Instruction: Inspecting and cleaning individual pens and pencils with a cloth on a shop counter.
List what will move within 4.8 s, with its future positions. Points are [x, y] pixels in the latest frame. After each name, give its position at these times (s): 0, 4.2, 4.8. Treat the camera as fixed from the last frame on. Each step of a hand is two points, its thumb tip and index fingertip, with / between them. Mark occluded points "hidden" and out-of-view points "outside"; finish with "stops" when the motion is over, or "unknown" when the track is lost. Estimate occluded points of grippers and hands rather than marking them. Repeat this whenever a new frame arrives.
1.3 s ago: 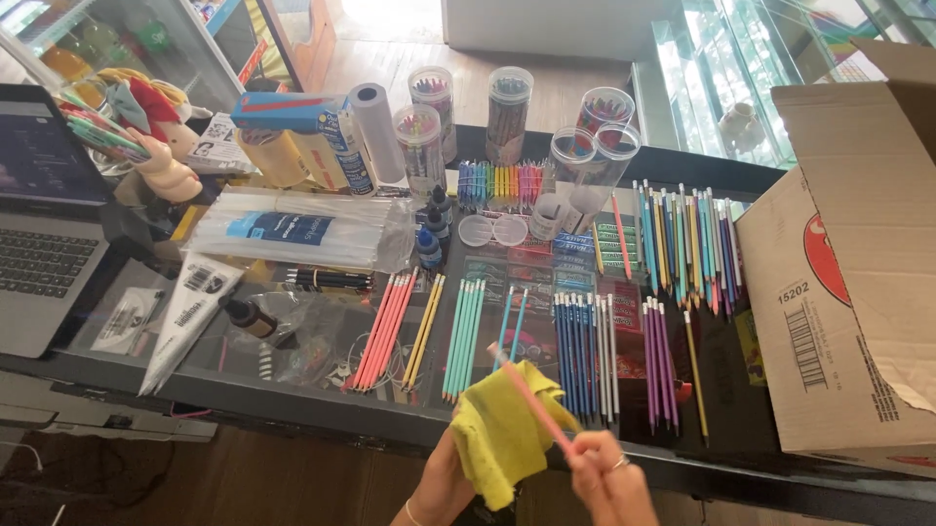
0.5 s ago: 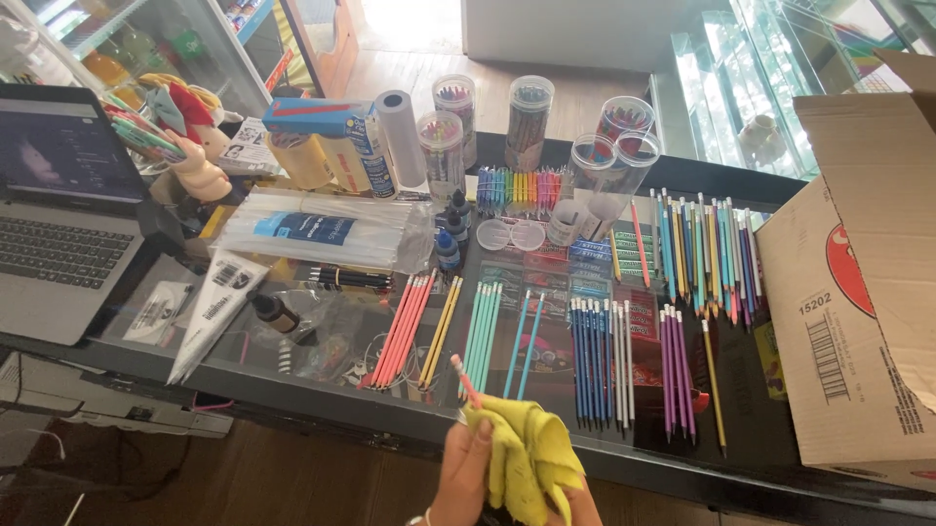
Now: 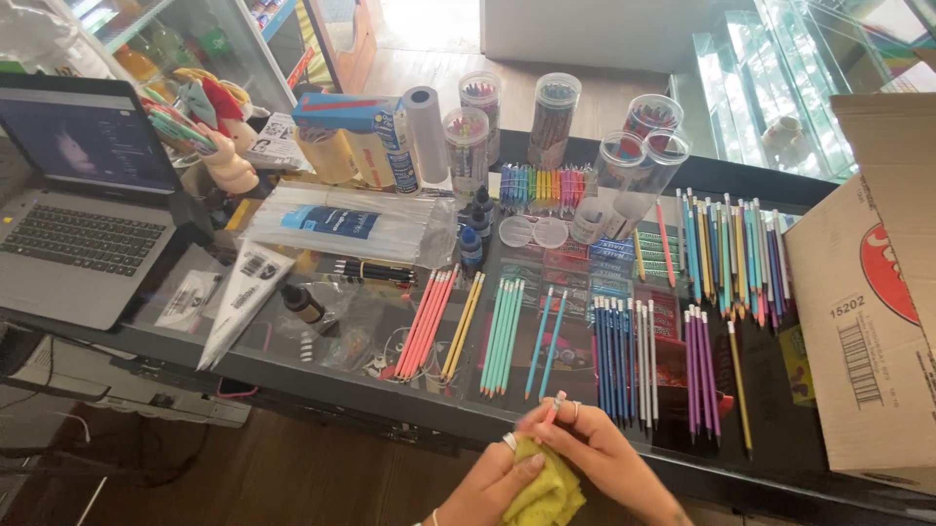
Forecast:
yellow cleaning cloth: [541, 488] [558, 456] [574, 482]
pale yellow pencil: [639, 251] [541, 377] [597, 399]
left hand: [540, 449]/[551, 406] [539, 406]/[559, 429] [576, 443]/[588, 456]
right hand: [545, 421]/[531, 429] [561, 493]/[541, 466] [572, 416]/[557, 426]

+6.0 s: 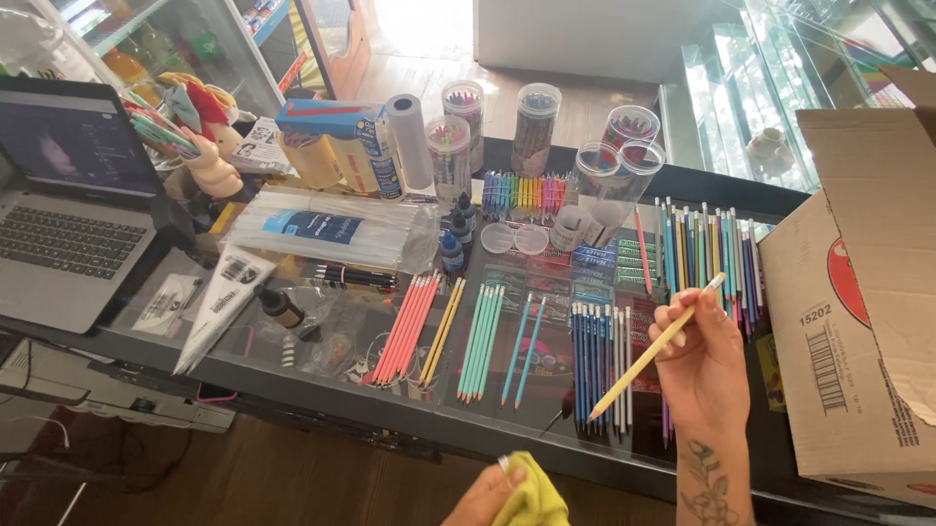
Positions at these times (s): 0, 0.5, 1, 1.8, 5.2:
yellow cleaning cloth: [529, 495] [539, 482] [522, 443] [524, 478] [523, 478]
pale yellow pencil: [654, 348] [644, 361] [556, 456] hidden [565, 464]
left hand: [522, 464]/[541, 473] [493, 438]/[548, 444] [480, 441]/[517, 382] [504, 437]/[532, 447] [486, 429]/[523, 436]
right hand: [703, 293]/[684, 300] [698, 314]/[675, 308] [602, 472]/[618, 471] [558, 481]/[542, 456] [592, 504]/[564, 523]

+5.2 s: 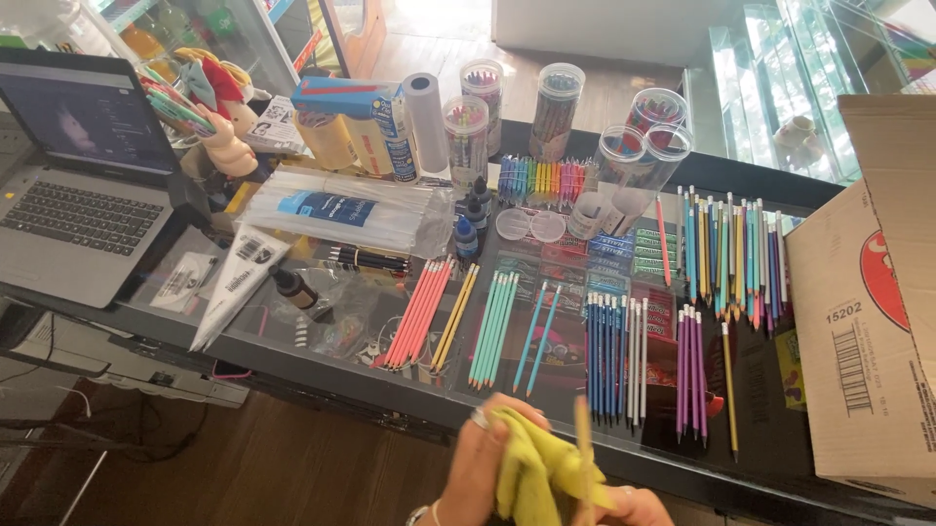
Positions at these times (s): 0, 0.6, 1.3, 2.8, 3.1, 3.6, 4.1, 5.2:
yellow cleaning cloth: [541, 470] [435, 437] [437, 439] [440, 437] [415, 429] [446, 398] [469, 407] [587, 460]
pale yellow pencil: [585, 459] [502, 354] [464, 348] [456, 328] stops
coral pink pencil: [663, 243] [663, 243] [663, 243] [663, 243] [663, 243] [667, 237] [690, 236] [532, 399]
left hand: [505, 421]/[540, 428] [426, 374]/[446, 372] [435, 379]/[440, 352] [443, 381]/[446, 353] [394, 367]/[433, 360] [405, 366]/[459, 359] [435, 356]/[489, 338] [556, 426]/[582, 428]
right hand: [606, 497]/[578, 516] [517, 327]/[509, 325] [481, 332]/[463, 321] [476, 329]/[451, 295] [507, 324]/[482, 284] [657, 266]/[687, 254] [693, 258]/[704, 273] unknown

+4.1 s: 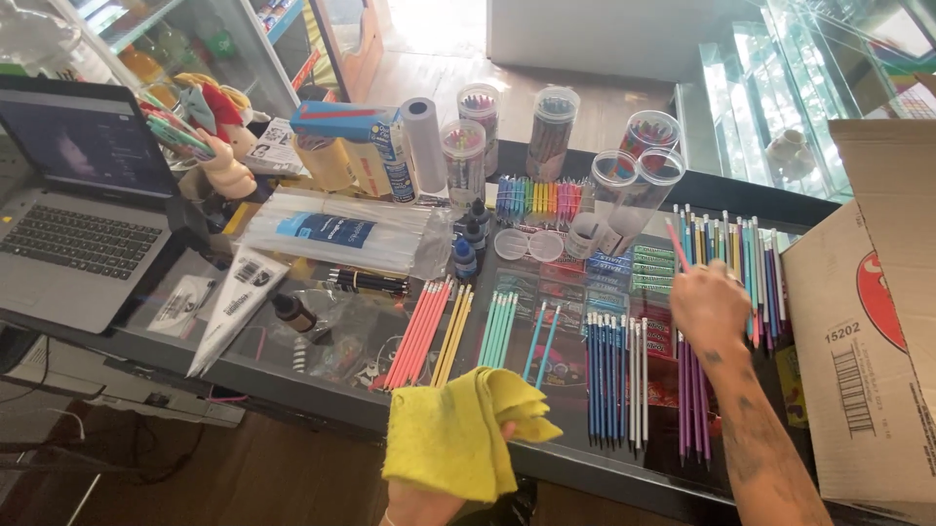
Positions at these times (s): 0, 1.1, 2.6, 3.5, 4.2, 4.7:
yellow cleaning cloth: [461, 432] [580, 486] [496, 521] [463, 518] [395, 468] [438, 457]
coral pink pencil: [680, 254] [522, 426] [622, 378] [438, 325] [436, 331] hidden
left hand: [426, 380]/[481, 360] [548, 452]/[574, 453] [509, 503]/outside [462, 480]/[475, 507] [396, 415]/[421, 412] unknown

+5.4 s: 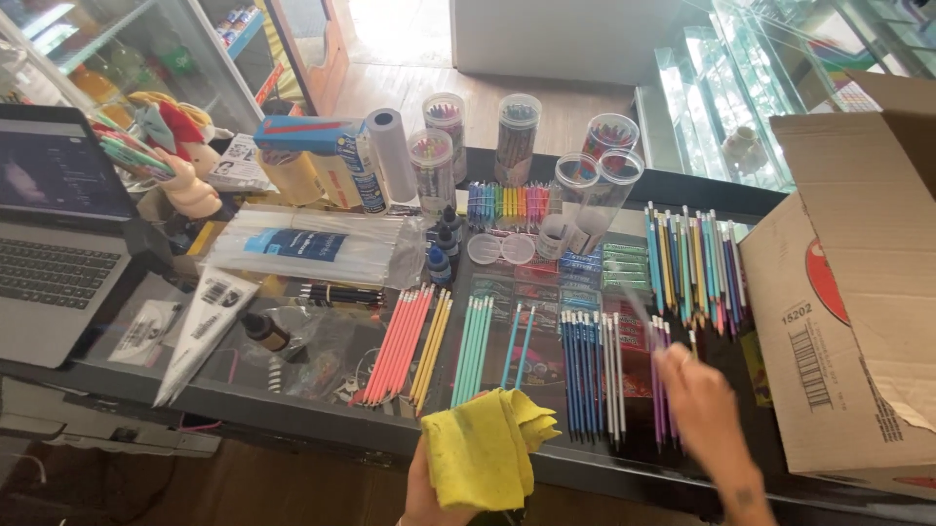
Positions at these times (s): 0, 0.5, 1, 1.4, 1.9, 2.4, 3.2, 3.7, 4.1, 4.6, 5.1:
yellow cleaning cloth: [484, 447] [548, 447] [549, 476] [543, 495] [552, 502] [569, 504] [500, 486] [486, 453] [476, 441] [506, 426] [483, 424]
grey pencil: [643, 317] [499, 402] [501, 418] [527, 422] [569, 422] [627, 414] [628, 368] [641, 369] stops
light blue pencil: [654, 262] [654, 262] [654, 262] [654, 262] [654, 262] [654, 262] [654, 262] [655, 255] [653, 256] [629, 358] [527, 483]
left hand: [436, 419]/[488, 395] [508, 417]/[551, 400] [519, 437]/[551, 439] [535, 443]/[551, 454] [563, 455]/[557, 479] [589, 476]/[570, 506] [496, 443]/[506, 465] [448, 418]/[479, 411] [448, 418]/[468, 399] [459, 398]/[511, 386] [441, 389]/[484, 387]
right hand: [656, 358]/[651, 388] [563, 492]/[553, 523] [529, 508]/[532, 522] [545, 519]/[540, 514] [568, 426]/[560, 435] [673, 388]/[655, 396] [621, 333]/[636, 320] [654, 301]/[666, 302] [650, 298]/[663, 302] [627, 396]/[623, 407] unknown

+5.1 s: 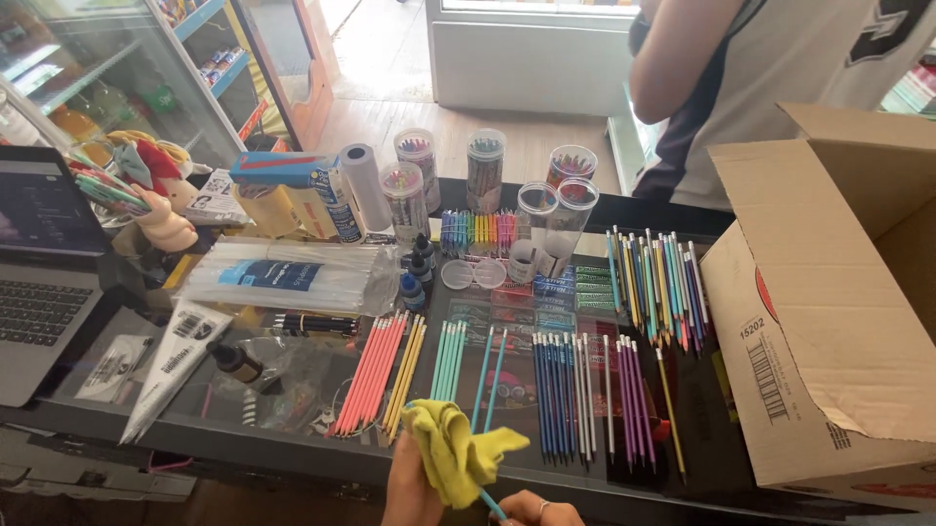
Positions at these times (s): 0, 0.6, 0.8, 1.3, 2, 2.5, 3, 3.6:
yellow cleaning cloth: [456, 449] [504, 499] [523, 510] [519, 515] [493, 522] [455, 523] [462, 519] [467, 513]
light blue pencil: [491, 504] [506, 446] [536, 476] [547, 477] [523, 433] [507, 393] [487, 395] [483, 400]
light blue pencil: [496, 381] [496, 381] [496, 381] [496, 381] [496, 381] [496, 381] [486, 395] [481, 402]
left hand: [413, 414]/[458, 411] [502, 472]/[507, 472] [531, 495]/[553, 459] [538, 510]/[524, 523] [504, 489]/[509, 516] [450, 472]/[475, 506] [449, 475]/[460, 491] [456, 467]/[464, 489]

